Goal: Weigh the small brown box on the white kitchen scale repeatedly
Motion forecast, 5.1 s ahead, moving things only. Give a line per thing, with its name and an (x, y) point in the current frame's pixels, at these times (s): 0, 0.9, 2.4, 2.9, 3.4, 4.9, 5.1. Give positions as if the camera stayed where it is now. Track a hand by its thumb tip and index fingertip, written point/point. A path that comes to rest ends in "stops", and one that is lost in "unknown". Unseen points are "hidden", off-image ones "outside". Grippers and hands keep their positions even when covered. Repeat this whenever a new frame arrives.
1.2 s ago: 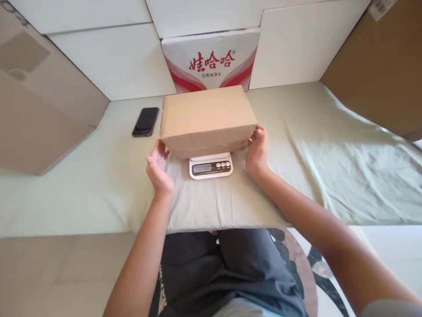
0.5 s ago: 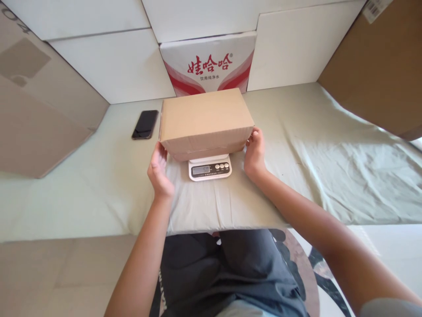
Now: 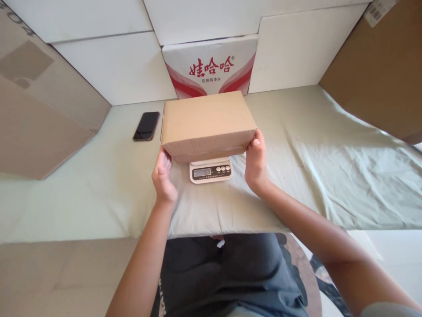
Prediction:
small brown cardboard box: (208, 127) (206, 97) (203, 104) (203, 104) (203, 101) (210, 126) (210, 126)
left hand: (157, 167)/(164, 143) (169, 107)/(175, 102) (156, 118)/(169, 113) (163, 116)/(177, 110) (163, 112)/(177, 108) (164, 161)/(166, 141) (150, 162)/(157, 141)
right hand: (253, 138)/(245, 126) (238, 100)/(238, 91) (236, 106)/(231, 103) unknown

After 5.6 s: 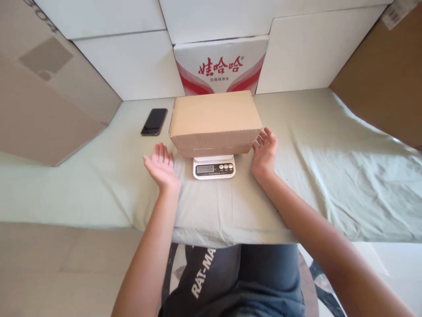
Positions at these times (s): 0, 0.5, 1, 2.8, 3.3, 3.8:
left hand: (139, 156)/(159, 140) (139, 153)/(161, 137) (141, 151)/(164, 136) (153, 149)/(167, 136) (163, 150)/(171, 150) unknown
right hand: (274, 132)/(263, 128) (272, 132)/(261, 128) (272, 131)/(260, 130) (265, 135)/(255, 131) (258, 135)/(252, 132) (258, 136)/(252, 134)

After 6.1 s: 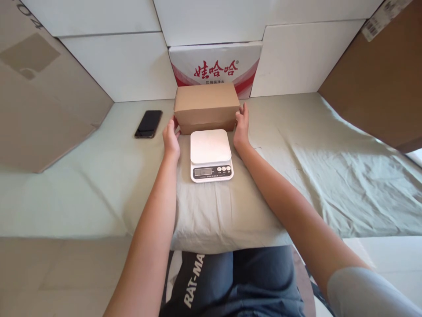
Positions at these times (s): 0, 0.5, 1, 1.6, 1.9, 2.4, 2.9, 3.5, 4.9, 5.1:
small brown cardboard box: (206, 108) (208, 108) (207, 104) (220, 116) (215, 124) stops
left hand: (170, 120)/(176, 114) (169, 116)/(178, 113) (170, 115)/(179, 112) (161, 148)/(175, 132) (163, 149)/(170, 137) (167, 150)/(174, 138) (169, 152)/(173, 140) (157, 152)/(164, 140) (163, 147)/(172, 142) (165, 147)/(172, 144)
right hand: (237, 111)/(242, 102) (236, 111)/(234, 103) (233, 108)/(232, 100) (246, 140)/(253, 114) (243, 146)/(251, 118) (243, 147)/(248, 120) (246, 147)/(253, 120) (262, 137)/(262, 118) (264, 134)/(257, 122) (264, 134)/(257, 122)

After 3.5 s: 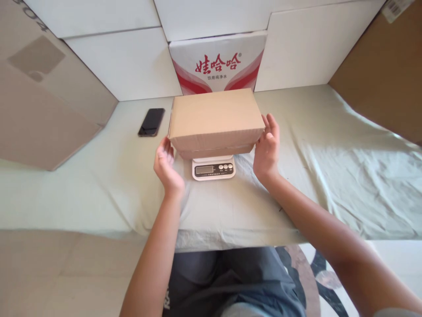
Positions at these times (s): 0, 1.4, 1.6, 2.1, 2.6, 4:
small brown cardboard box: (216, 123) (216, 123) (216, 123) (219, 125) (216, 122) (210, 106)
left hand: (159, 150)/(166, 138) (164, 145)/(174, 140) (166, 145)/(174, 142) (170, 146)/(176, 141) (175, 148)/(180, 145) (180, 116)/(185, 113)
right hand: (265, 134)/(266, 114) (268, 131)/(261, 118) (268, 131)/(260, 118) (261, 133)/(249, 119) (255, 137)/(248, 119) unknown

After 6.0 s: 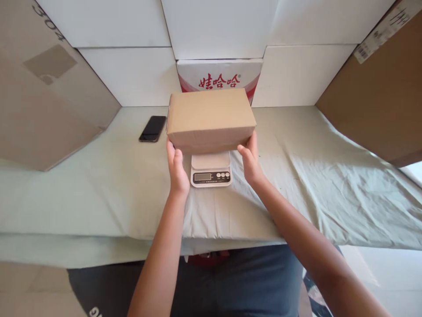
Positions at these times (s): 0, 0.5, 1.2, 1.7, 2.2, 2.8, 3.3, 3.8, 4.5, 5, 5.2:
small brown cardboard box: (211, 122) (219, 133) stops
left hand: (178, 147)/(173, 128) (187, 163)/(179, 142) (186, 162)/(179, 143) (186, 163)/(179, 145) (174, 164)/(169, 149) (173, 164)/(173, 150) (170, 166)/(170, 155) (178, 165)/(176, 157) (176, 167)/(177, 158) (173, 165)/(174, 158) (170, 164)/(172, 156)
right hand: (237, 144)/(241, 122) (244, 159)/(248, 139) (244, 158)/(248, 138) (245, 158)/(248, 140) (261, 150)/(261, 138) (265, 146)/(263, 138) (266, 147)/(262, 141) (263, 148)/(259, 144) (266, 148)/(255, 148) stops

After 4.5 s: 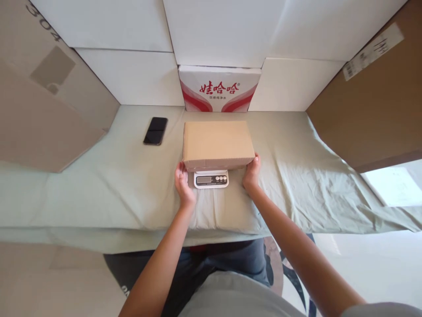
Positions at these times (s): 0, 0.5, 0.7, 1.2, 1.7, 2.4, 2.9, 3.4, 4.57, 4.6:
small brown cardboard box: (218, 145) (218, 145) (218, 145) (218, 145) (218, 145) (218, 147) (213, 118) (211, 122) stops
left hand: (182, 172)/(181, 161) (179, 171)/(177, 161) (177, 170)/(176, 159) (155, 190)/(155, 173) (175, 171)/(173, 153) (186, 174)/(183, 157) (187, 141)/(182, 127) (188, 140)/(184, 130) (187, 140)/(181, 127) (187, 140)/(182, 127)
right hand: (258, 156)/(249, 153) (258, 155)/(250, 152) (257, 154)/(249, 152) (257, 153)/(248, 152) (256, 156)/(252, 147) (242, 170)/(242, 154) (233, 143)/(239, 125) (231, 139)/(236, 127) (235, 134)/(237, 126) (235, 134)/(237, 126)

